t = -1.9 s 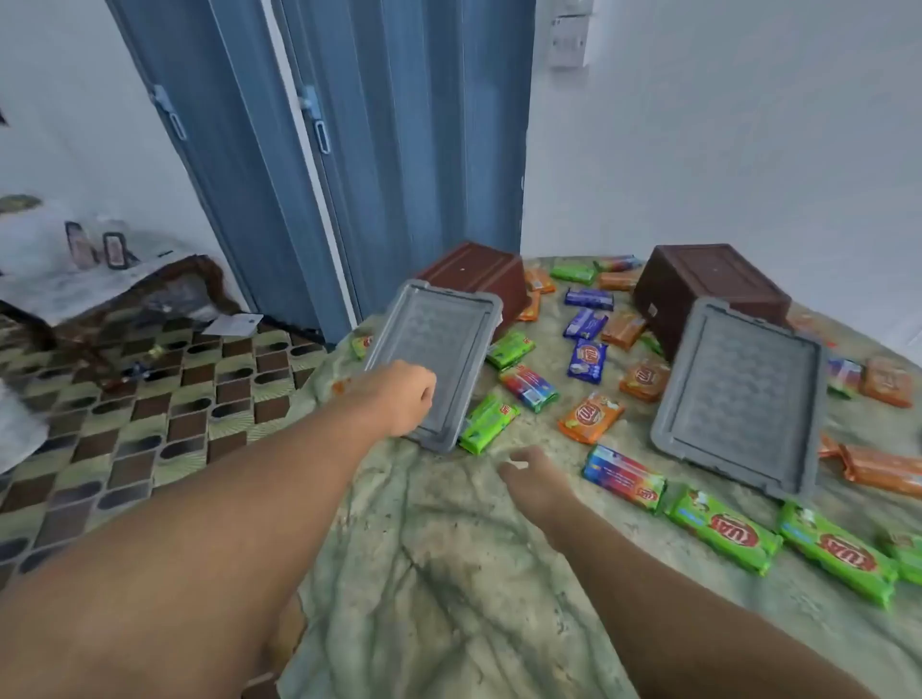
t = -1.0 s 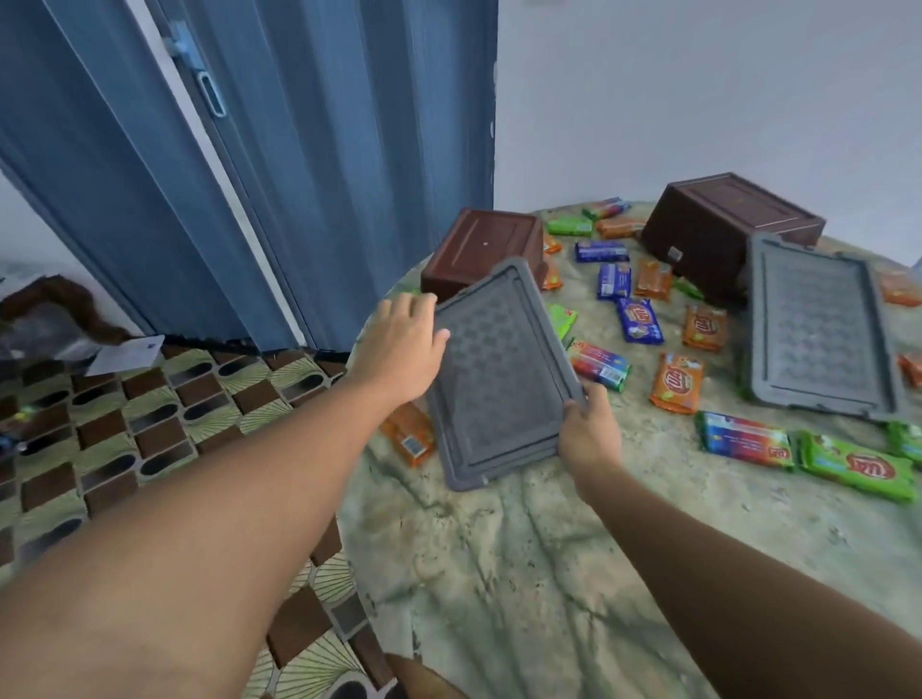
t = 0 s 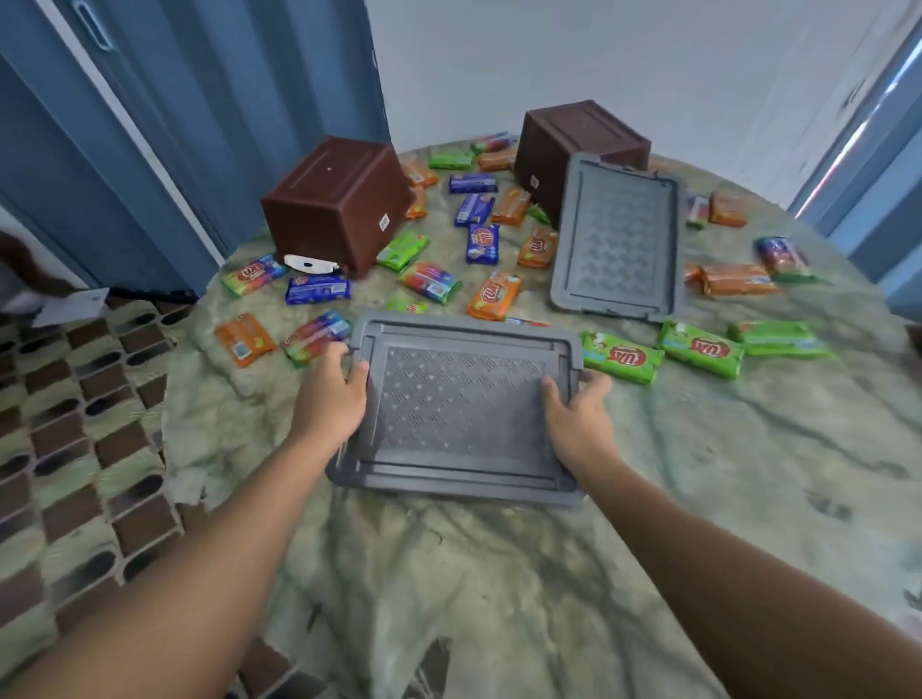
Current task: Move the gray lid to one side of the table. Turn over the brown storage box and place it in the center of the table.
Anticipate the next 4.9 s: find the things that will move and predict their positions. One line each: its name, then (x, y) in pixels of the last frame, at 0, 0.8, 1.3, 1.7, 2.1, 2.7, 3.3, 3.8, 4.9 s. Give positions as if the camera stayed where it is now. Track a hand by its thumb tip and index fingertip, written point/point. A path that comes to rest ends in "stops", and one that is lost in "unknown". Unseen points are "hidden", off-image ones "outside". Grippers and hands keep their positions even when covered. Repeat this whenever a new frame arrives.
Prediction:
gray plastic lid: (461, 408) (654, 489) (677, 480) (701, 468) stops
brown storage box: (339, 205) (339, 205) (339, 205) (339, 205) (339, 205) (339, 205) (339, 205) (334, 208) (348, 175)
left hand: (361, 361)/(351, 358) (568, 449)/(551, 461) (586, 427)/(569, 454) (474, 373)/(453, 385) (309, 301)/(290, 312) (256, 219)/(240, 231) (236, 165)/(221, 171) (287, 148)/(286, 136) (296, 101)/(318, 101)
right hand: (550, 381)/(575, 379) (740, 452)/(784, 444) (768, 454)/(806, 439) (594, 387)/(612, 374) (420, 337)/(438, 330) (350, 276)/(363, 276) (309, 243)/(299, 242) (330, 222)/(321, 227) (334, 201)/(313, 184)

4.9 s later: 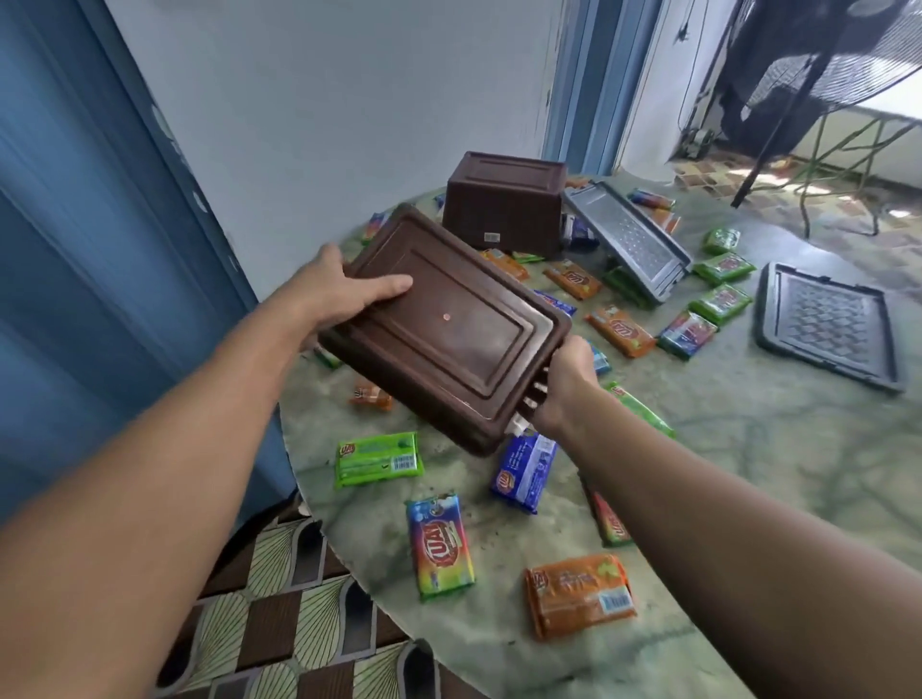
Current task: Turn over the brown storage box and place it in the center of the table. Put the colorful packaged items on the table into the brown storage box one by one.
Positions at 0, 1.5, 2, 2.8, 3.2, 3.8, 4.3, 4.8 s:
brown storage box: (447, 329) (703, 417) (796, 470) (855, 512) (891, 513) (911, 518) stops
rainbow soap packet: (608, 516) (608, 516) (608, 516) (608, 516) (608, 516) (608, 516) (611, 466) (773, 456)
green soap packet: (641, 411) (641, 411) (641, 411) (641, 411) (641, 411) (641, 411) (610, 410) (778, 389)
left hand: (412, 274)/(359, 268) (591, 430)/(557, 407) (734, 507)/(703, 523) (777, 493)/(747, 527) (789, 478)/(776, 524) (646, 477)/(634, 488) (644, 467)/(574, 471) (805, 461)/(765, 472)
right hand: (560, 348)/(523, 350) (786, 326)/(755, 354) (795, 366)/(775, 367) (800, 438)/(751, 413) (808, 422)/(762, 423) (645, 430)/(622, 375) (627, 445)/(610, 378) (802, 422)/(758, 369)

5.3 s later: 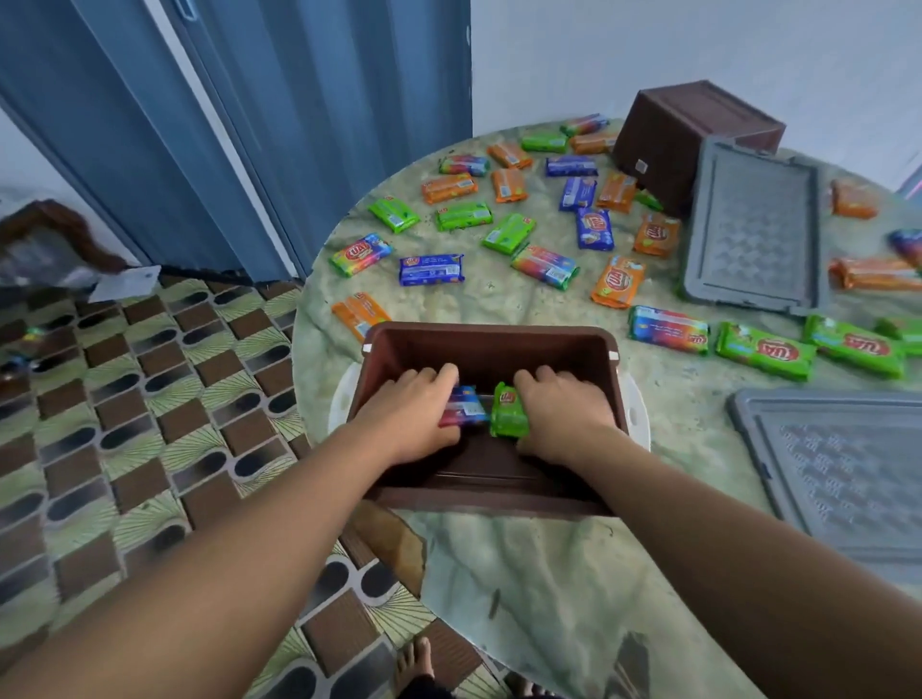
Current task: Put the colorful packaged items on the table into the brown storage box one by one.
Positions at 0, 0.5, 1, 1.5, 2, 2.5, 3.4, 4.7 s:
brown storage box: (490, 421) (490, 421) (490, 421) (490, 421) (490, 421) (490, 421) (487, 423) (450, 404)
rainbow soap packet: (458, 408) (470, 396) (465, 405) (464, 406) (464, 407) (462, 407) (412, 393) (412, 393)
green soap packet: (510, 411) (508, 416) (508, 416) (505, 417) (505, 404) (505, 414) (492, 389) (492, 389)
left hand: (458, 432)/(451, 390) (466, 395)/(464, 385) (459, 426)/(461, 383) (443, 412)/(462, 389) (449, 416)/(469, 388) (448, 410)/(469, 392) (456, 354)/(436, 316) (364, 287)/(384, 280)
right hand: (518, 443)/(523, 386) (512, 444)/(517, 396) (512, 444)/(513, 394) (511, 445)/(513, 397) (518, 408)/(520, 391) (498, 418)/(508, 394) (524, 356)/(524, 311) (419, 277)/(423, 269)

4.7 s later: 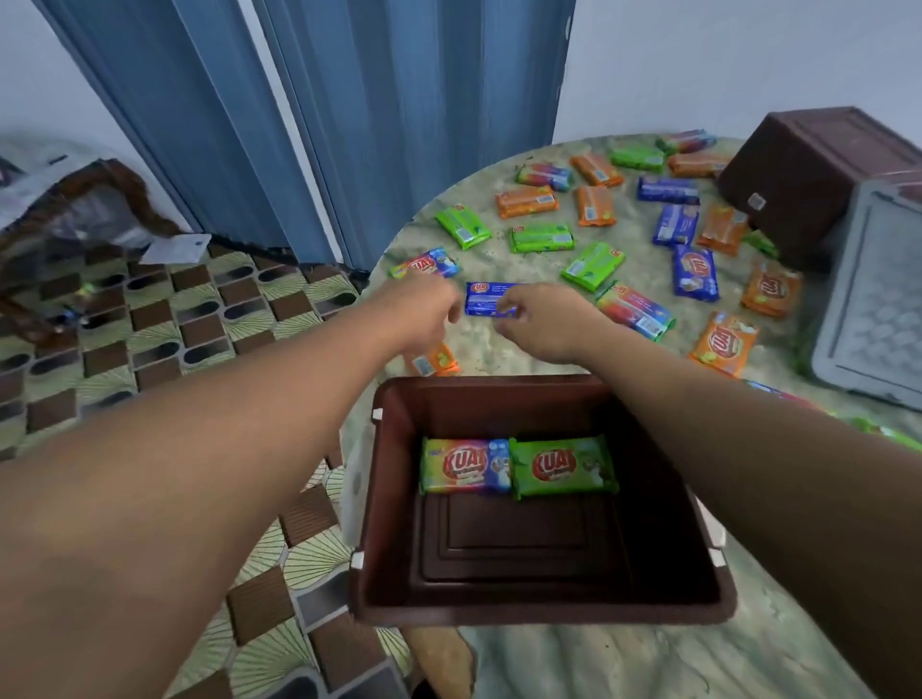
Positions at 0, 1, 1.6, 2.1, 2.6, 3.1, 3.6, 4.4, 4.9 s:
orange soap packet: (435, 360) (448, 303) (466, 344) (486, 467) (492, 483) (493, 495) (493, 491) (489, 488) (428, 400)
blue soap packet: (493, 300) (493, 306) (539, 334) (547, 503) (543, 511) (543, 512) (539, 485) (545, 530) (532, 455)
left hand: (432, 325)/(455, 318) (458, 325)/(434, 300) (475, 389)/(435, 329) (505, 518)/(486, 493) (483, 520)/(487, 471) (487, 541)/(503, 484) (487, 543)/(498, 494) (485, 560)/(501, 493) (479, 442)/(451, 387)
right hand: (497, 323)/(501, 309) (484, 340)/(513, 298) (513, 366)/(561, 327) (553, 549)/(549, 470) (556, 554)/(542, 468) (554, 556)/(547, 473) (536, 468)/(540, 464) (563, 560)/(545, 494) (585, 423)/(596, 374)

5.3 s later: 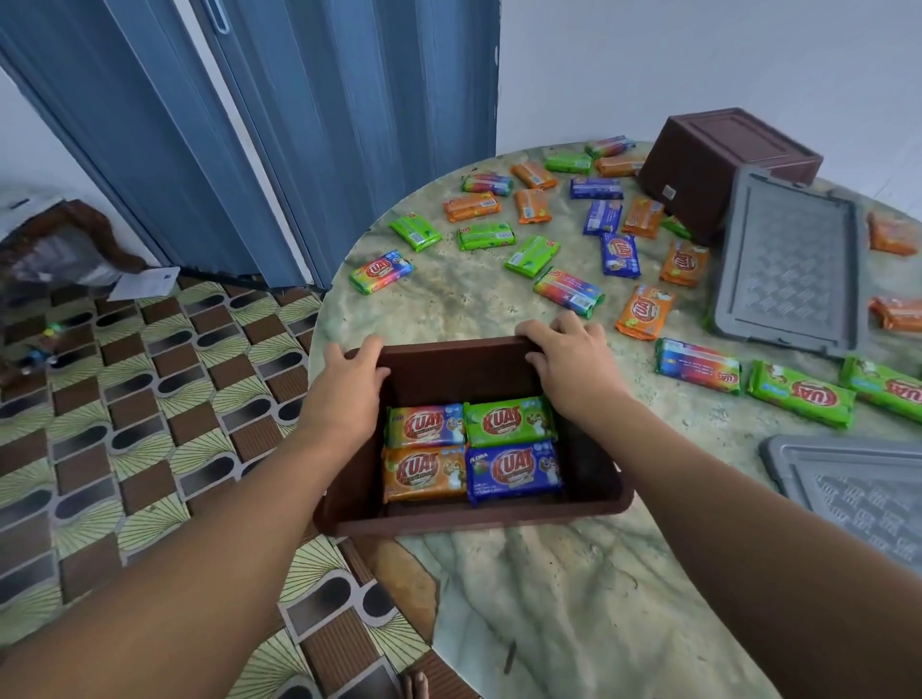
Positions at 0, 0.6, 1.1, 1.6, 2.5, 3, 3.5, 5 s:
brown storage box: (468, 437) (424, 362) (402, 319) stops
rainbow soap packet: (380, 271) (380, 271) (380, 271) (380, 271) (391, 270) (400, 219) (386, 222) (399, 319)
green soap packet: (415, 231) (415, 231) (415, 231) (415, 231) (410, 227) (437, 221) (439, 230) (434, 318)
left hand: (383, 364)/(374, 351) (361, 295)/(356, 282) (347, 255)/(341, 249) (361, 225)/(352, 222) (391, 279)/(383, 273) (397, 235)/(387, 209) (379, 238)/(369, 200) (373, 313)/(386, 296)
right hand: (531, 348)/(518, 328) (489, 294)/(482, 277) (462, 262)/(459, 248) (439, 232)/(453, 241) (403, 241)/(424, 223) (415, 227)/(451, 214) (412, 241)/(450, 210) (427, 276)/(440, 275)

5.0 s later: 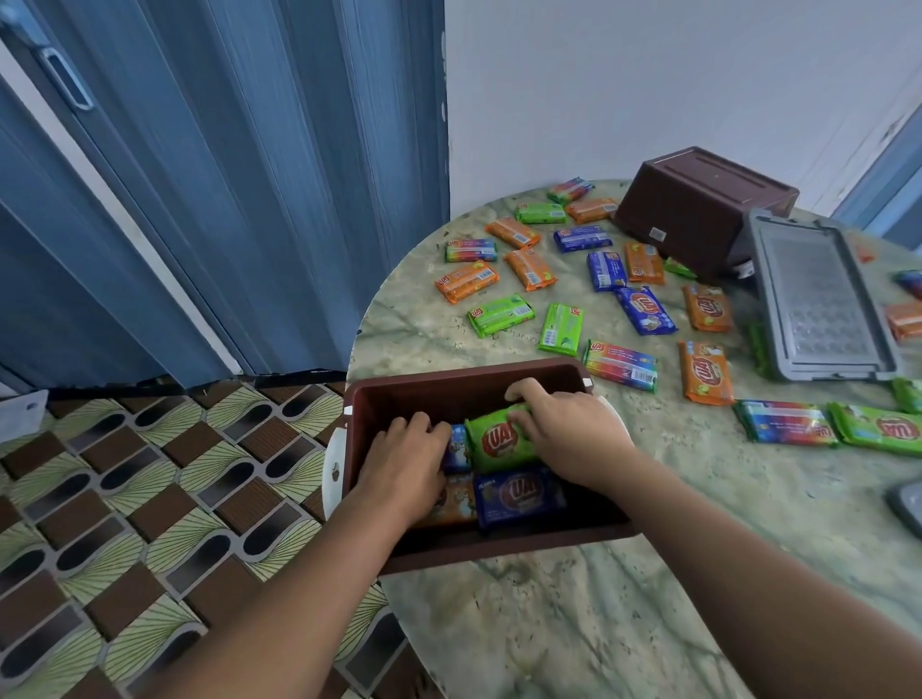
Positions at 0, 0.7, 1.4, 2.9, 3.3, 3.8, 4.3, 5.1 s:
brown storage box: (483, 467) (483, 467) (483, 470) (477, 382) stops
rainbow soap packet: (454, 448) (452, 447) (454, 369) (454, 369) (454, 369) (454, 369) (454, 369) hidden
green soap packet: (500, 438) (494, 445) (521, 410) (521, 410) (521, 410) (521, 410) (521, 410) hidden
green soap packet: (500, 314) (500, 314) (500, 314) (500, 314) (500, 314) (500, 314) (515, 309) (456, 353)
green soap packet: (562, 327) (562, 327) (562, 327) (562, 327) (562, 327) (562, 327) (551, 312) (504, 361)
left hand: (439, 461)/(444, 432) (434, 454)/(447, 438) (424, 414)/(392, 369) (454, 317)/(447, 296) (471, 282)/(461, 282) (522, 303)/(513, 285) (510, 334)/(503, 291) (445, 385)/(460, 329)
right hand: (513, 408)/(517, 399) (500, 446)/(497, 423) (520, 395)/(529, 350) (546, 341)/(563, 331) (557, 300)/(564, 320) (541, 317)/(574, 303) (538, 328)/(587, 307) (494, 390)/(527, 342)

